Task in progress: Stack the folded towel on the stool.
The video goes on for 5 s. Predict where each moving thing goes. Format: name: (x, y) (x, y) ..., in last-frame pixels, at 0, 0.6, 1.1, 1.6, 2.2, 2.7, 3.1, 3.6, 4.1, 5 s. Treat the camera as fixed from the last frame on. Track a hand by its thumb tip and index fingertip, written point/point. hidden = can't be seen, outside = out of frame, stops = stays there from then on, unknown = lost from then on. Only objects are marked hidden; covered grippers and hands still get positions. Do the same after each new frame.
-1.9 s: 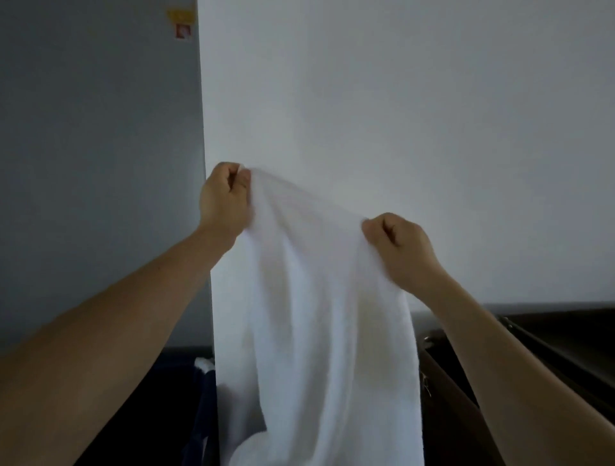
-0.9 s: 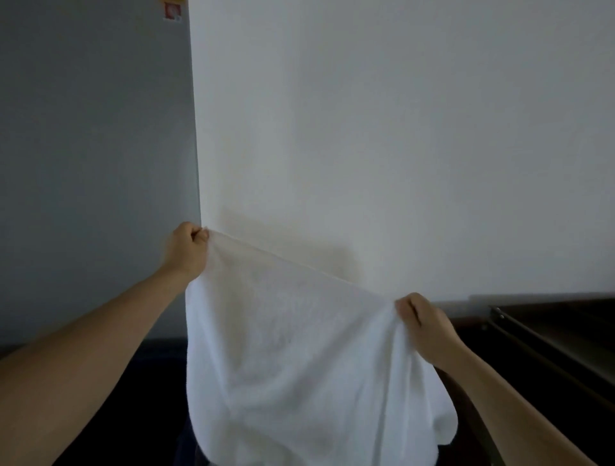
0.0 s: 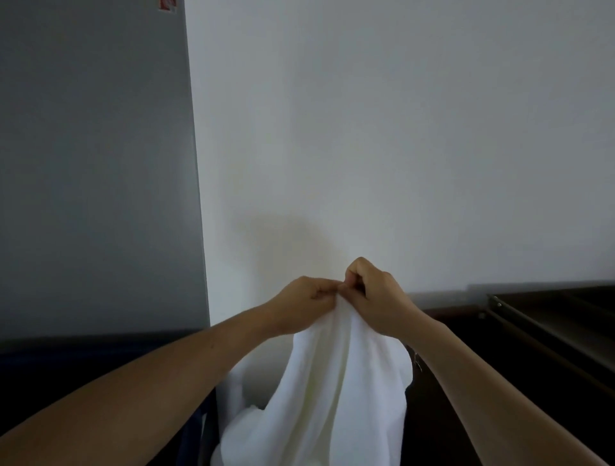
white towel: (332, 394) (318, 370) (350, 311) (335, 333) (297, 367) (312, 367) (320, 372) (328, 400) (331, 416) (306, 369)
left hand: (328, 297)/(353, 289) (329, 252)/(325, 256) (326, 156)/(331, 160) (298, 195)/(302, 200) (227, 239)/(230, 246) (230, 250)/(227, 254) (239, 260)/(241, 265) (321, 293)/(323, 301) (338, 305)/(331, 325) (289, 229)/(297, 221)
right hand: (341, 285)/(352, 286) (347, 287)/(352, 271) (377, 227)/(380, 209) (361, 303)/(350, 307) (370, 323)/(397, 326) (398, 294)/(400, 290) (410, 289)/(415, 283) (347, 293)/(350, 290) (345, 315)/(338, 326) (337, 383)/(342, 354)

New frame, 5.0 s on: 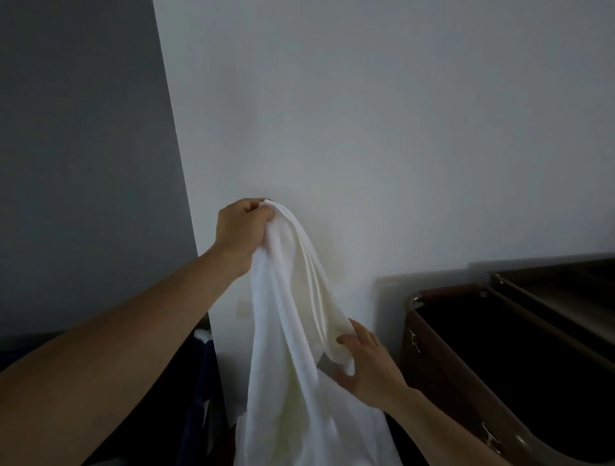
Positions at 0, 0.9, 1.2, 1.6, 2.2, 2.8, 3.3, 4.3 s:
white towel: (293, 356) (303, 299) (303, 309) (299, 323) (313, 346) (312, 282) (315, 268) (318, 256)
left hand: (269, 214)/(275, 205) (178, 213)/(177, 193) (178, 209)/(189, 193) (173, 213)/(183, 201) (223, 259)/(227, 253) (182, 134)/(178, 137) (174, 106)/(170, 114) (195, 97)/(180, 89)
right hand: (328, 368)/(334, 338) (382, 181)/(390, 181) (397, 181)/(405, 182) (378, 210)/(387, 188) (396, 238)/(403, 243) (390, 96)/(409, 106) (402, 59)/(420, 70) (391, 94)/(404, 84)

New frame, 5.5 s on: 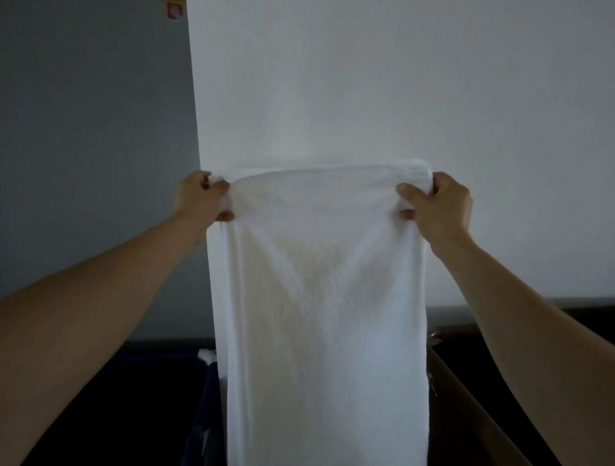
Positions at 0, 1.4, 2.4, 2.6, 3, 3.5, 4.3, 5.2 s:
white towel: (327, 322) outside outside outside outside outside outside outside
left hand: (223, 183)/(216, 181) outside outside outside (244, 423)/(243, 434) (266, 464)/(248, 424) outside outside
right hand: (400, 184)/(413, 193) outside outside outside (381, 424)/(383, 430) (357, 450)/(370, 413) outside outside

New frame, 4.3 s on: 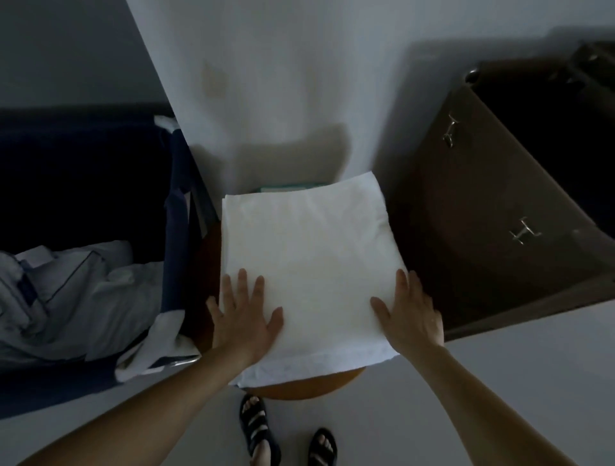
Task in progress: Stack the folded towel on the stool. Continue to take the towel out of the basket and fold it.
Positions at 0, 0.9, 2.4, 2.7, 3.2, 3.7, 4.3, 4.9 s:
white towel: (117, 309) (117, 309) (117, 309) (117, 309) (117, 309) (117, 309) (117, 309) (135, 309)
left hand: (278, 307)/(255, 275) (247, 318)/(239, 313) (249, 313)/(234, 323) (297, 310)/(266, 276) (291, 308)/(263, 275) (96, 257)/(65, 233) (44, 269)/(44, 260) (83, 301)/(78, 287)
right hand: (374, 297)/(402, 271) (391, 295)/(394, 297) (405, 281)/(413, 291) (364, 297)/(372, 261) (351, 292)/(362, 257) (148, 240)/(165, 201) (95, 273)/(105, 245) (124, 288)/(122, 274)

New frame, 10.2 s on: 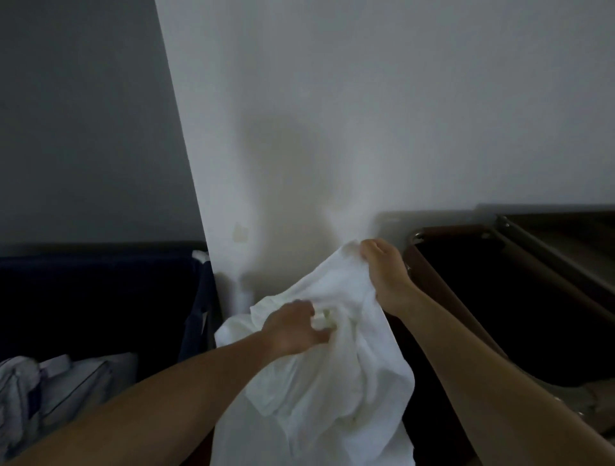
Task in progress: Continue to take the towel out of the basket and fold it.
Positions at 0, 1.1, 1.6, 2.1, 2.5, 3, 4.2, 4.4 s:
white towel: (332, 360) (305, 333) (316, 324) (306, 329) (301, 327) (289, 294) (292, 289) (294, 305)
left hand: (333, 330)/(312, 308) (311, 225)/(303, 232) (291, 244)/(288, 225) (335, 185)/(327, 204) (326, 221)/(314, 208) (316, 94)/(322, 103) (238, 154)/(228, 165) (304, 225)/(293, 171)
right hand: (362, 251)/(369, 258) (327, 224)/(338, 234) (351, 199)/(359, 214) (336, 253)/(347, 242) (369, 208)/(357, 203) (338, 259)/(340, 265) (379, 225)/(387, 227) (342, 206)/(348, 201)

